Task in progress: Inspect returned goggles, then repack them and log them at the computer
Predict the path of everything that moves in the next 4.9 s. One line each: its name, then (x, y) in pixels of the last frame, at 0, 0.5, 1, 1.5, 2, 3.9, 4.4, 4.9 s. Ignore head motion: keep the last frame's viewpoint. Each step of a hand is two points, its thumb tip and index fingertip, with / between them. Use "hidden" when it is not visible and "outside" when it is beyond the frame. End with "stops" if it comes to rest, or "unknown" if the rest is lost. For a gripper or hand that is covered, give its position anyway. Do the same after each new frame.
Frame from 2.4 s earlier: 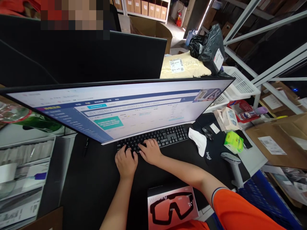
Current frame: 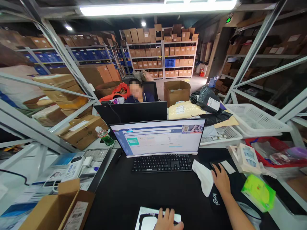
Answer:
silver goggles box: (157, 221) (156, 219) (147, 220) (134, 210) (137, 211) (155, 219) (147, 224) (147, 224)
gray handheld barcode scanner: (250, 215) (250, 215) (250, 215) (254, 228) (245, 222) (255, 214) stops
left hand: (178, 227)/(180, 225) outside/(162, 203) (138, 207)/(124, 206) (119, 213)/(125, 214) (122, 214)/(126, 215) (151, 222)/(145, 204) unknown
right hand: (213, 170)/(213, 165) (213, 170)/(213, 164) (215, 171)/(217, 164) (242, 208)/(248, 204) (237, 225)/(230, 216) (216, 173)/(219, 165) (215, 171)/(216, 164) (215, 172)/(215, 165)

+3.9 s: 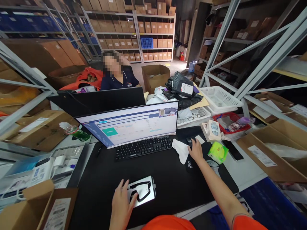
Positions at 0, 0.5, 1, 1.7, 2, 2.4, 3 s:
silver goggles box: (141, 191) (135, 197) stops

